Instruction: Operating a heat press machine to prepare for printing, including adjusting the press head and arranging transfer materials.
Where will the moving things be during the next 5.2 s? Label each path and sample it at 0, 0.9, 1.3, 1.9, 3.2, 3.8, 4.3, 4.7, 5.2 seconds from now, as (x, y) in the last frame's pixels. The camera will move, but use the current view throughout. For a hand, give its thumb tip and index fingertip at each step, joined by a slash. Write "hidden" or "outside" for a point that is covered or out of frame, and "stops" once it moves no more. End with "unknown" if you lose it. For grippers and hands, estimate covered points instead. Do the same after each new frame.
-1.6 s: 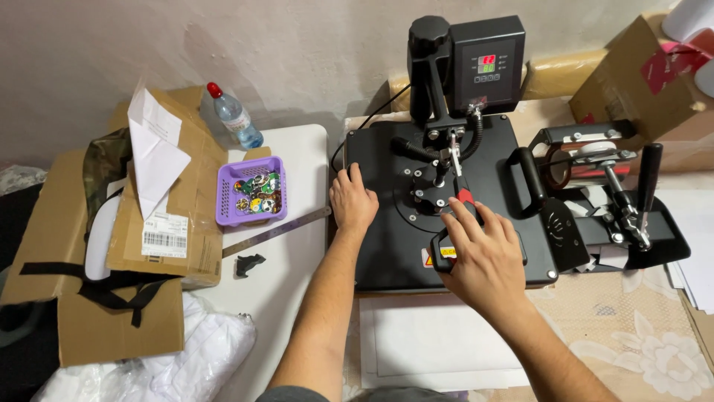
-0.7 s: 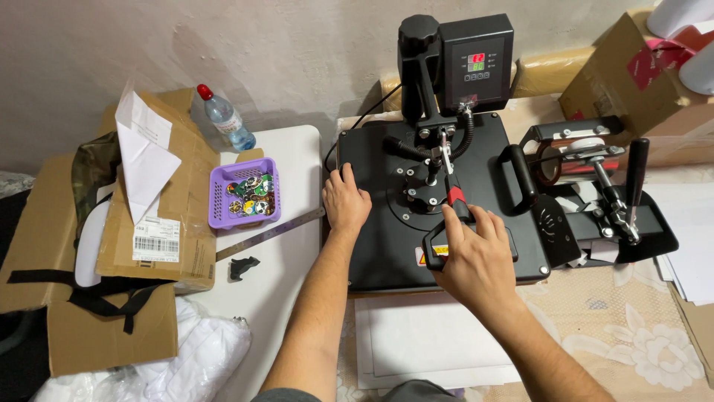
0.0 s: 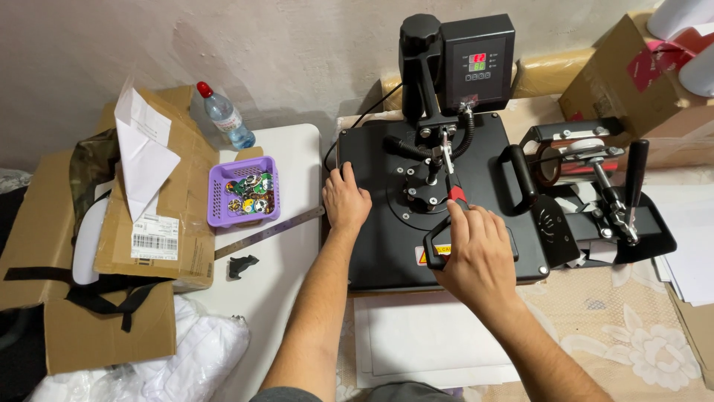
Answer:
right hand: (444, 252)/(449, 207) (446, 252)/(445, 212) (447, 251)/(447, 212) (460, 245)/(449, 213) (461, 242)/(449, 214) (466, 247)/(451, 216) (473, 243)/(454, 216) (469, 249)/(453, 215) (468, 249)/(453, 215)

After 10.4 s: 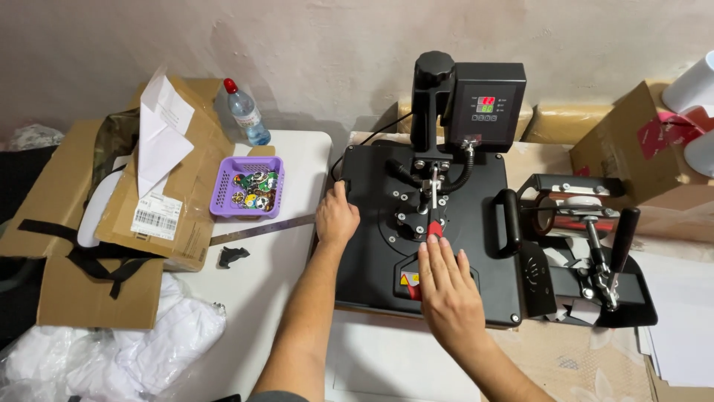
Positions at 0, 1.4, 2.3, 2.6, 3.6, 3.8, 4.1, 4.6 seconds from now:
black swing-away heat press: (426, 214) (430, 209) (427, 205) (426, 207) (410, 208) (382, 196) (349, 175) (334, 139)
left hand: (345, 207)/(342, 188) (356, 205)/(346, 183) (348, 200)/(340, 176) (346, 199)/(339, 175) (405, 226)/(403, 219) (433, 244)/(429, 228) (381, 232)/(385, 222) (312, 198)/(321, 184)
right hand: (433, 277)/(422, 248) (448, 270)/(436, 237) (420, 61)/(433, 18) (425, 59)/outside (483, 219)/(508, 230) (443, 231)/(452, 224) (361, 220)/(362, 221) (280, 196)/(309, 193)

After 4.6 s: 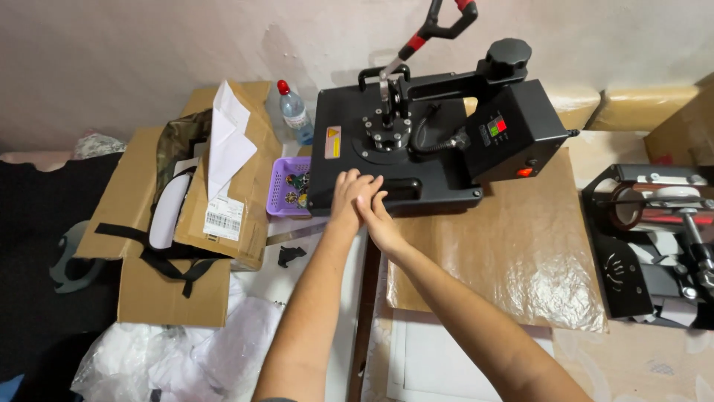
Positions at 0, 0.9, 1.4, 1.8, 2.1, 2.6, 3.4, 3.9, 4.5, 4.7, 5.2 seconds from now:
brown glossy Teflon sheet: (491, 240) (496, 240) (491, 238) (491, 239) (491, 247) (522, 276) (426, 373) (284, 378) (278, 364) (273, 359) (273, 359)
left hand: (375, 195)/(383, 180) (390, 218)/(385, 219) (390, 216)/(386, 217) (394, 213)/(388, 215) (394, 219)/(388, 220) (383, 253)/(382, 254) outside outside (283, 388)/(274, 381) (347, 325)/(347, 318) (384, 242)/(386, 250)
right hand: (357, 193)/(377, 189) (587, 239)/(591, 236) (581, 225)/(584, 225) (580, 222)/(582, 224) (588, 224)/(590, 227) (708, 282)/(708, 281) (496, 312)/(494, 317) (269, 266)/(272, 266) (390, 305)/(389, 288) (513, 266)/(517, 260) (541, 241)/(536, 250)

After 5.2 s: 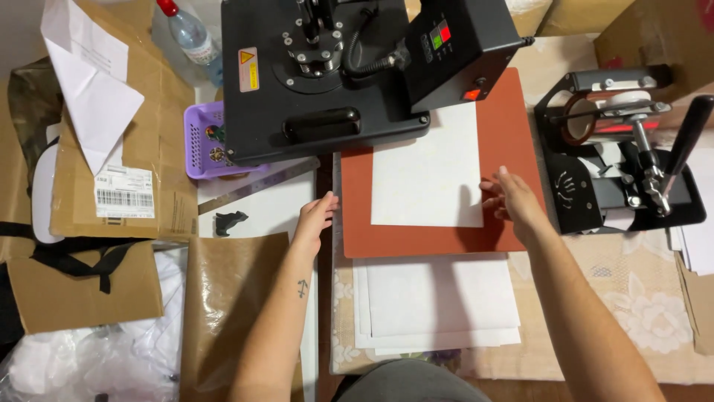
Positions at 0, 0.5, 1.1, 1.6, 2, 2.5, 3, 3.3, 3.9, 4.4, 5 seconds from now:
white transfer sheet with faint yellow marks: (426, 170) (395, 174) (420, 249) (468, 330) (452, 318) (441, 295) stops
white transfer sheet with faint colored stripes: (700, 212) (700, 212) (700, 212) (700, 212) (700, 212) (700, 212) (700, 212) (700, 212) (700, 212) (700, 212) outside
left hand: (332, 191)/(336, 199) (332, 201)/(334, 204) (407, 331)/(413, 331) (379, 352)/(382, 334) (384, 355)/(375, 335) (367, 314)/(354, 308) (414, 300)/(416, 290) (555, 309)/(557, 303) outside outside outside
right hand: (501, 167)/(494, 176) (456, 193)/(450, 201) (478, 300)/(486, 318) (547, 336)/(558, 348) (520, 301)/(511, 296) (515, 289)/(517, 283) (654, 277)/(656, 276) outside/(712, 268) outside/(703, 252) outside/(712, 267) outside

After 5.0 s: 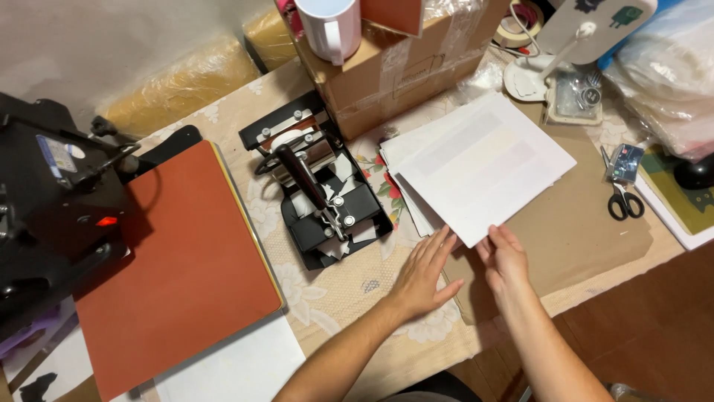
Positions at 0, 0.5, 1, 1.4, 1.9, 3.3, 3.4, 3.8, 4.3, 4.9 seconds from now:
white transfer sheet with faint colored stripes: (484, 165) (427, 203) (192, 321) (184, 281) (172, 268) outside outside outside outside hidden
left hand: (462, 284)/(455, 238) (312, 330)/(325, 324) outside outside outside outside outside outside outside outside
right hand: (493, 226)/(495, 224) (460, 301)/(454, 281) (251, 336)/(247, 336) (230, 301)/(228, 296) (218, 278)/(221, 272) outside outside outside outside outside

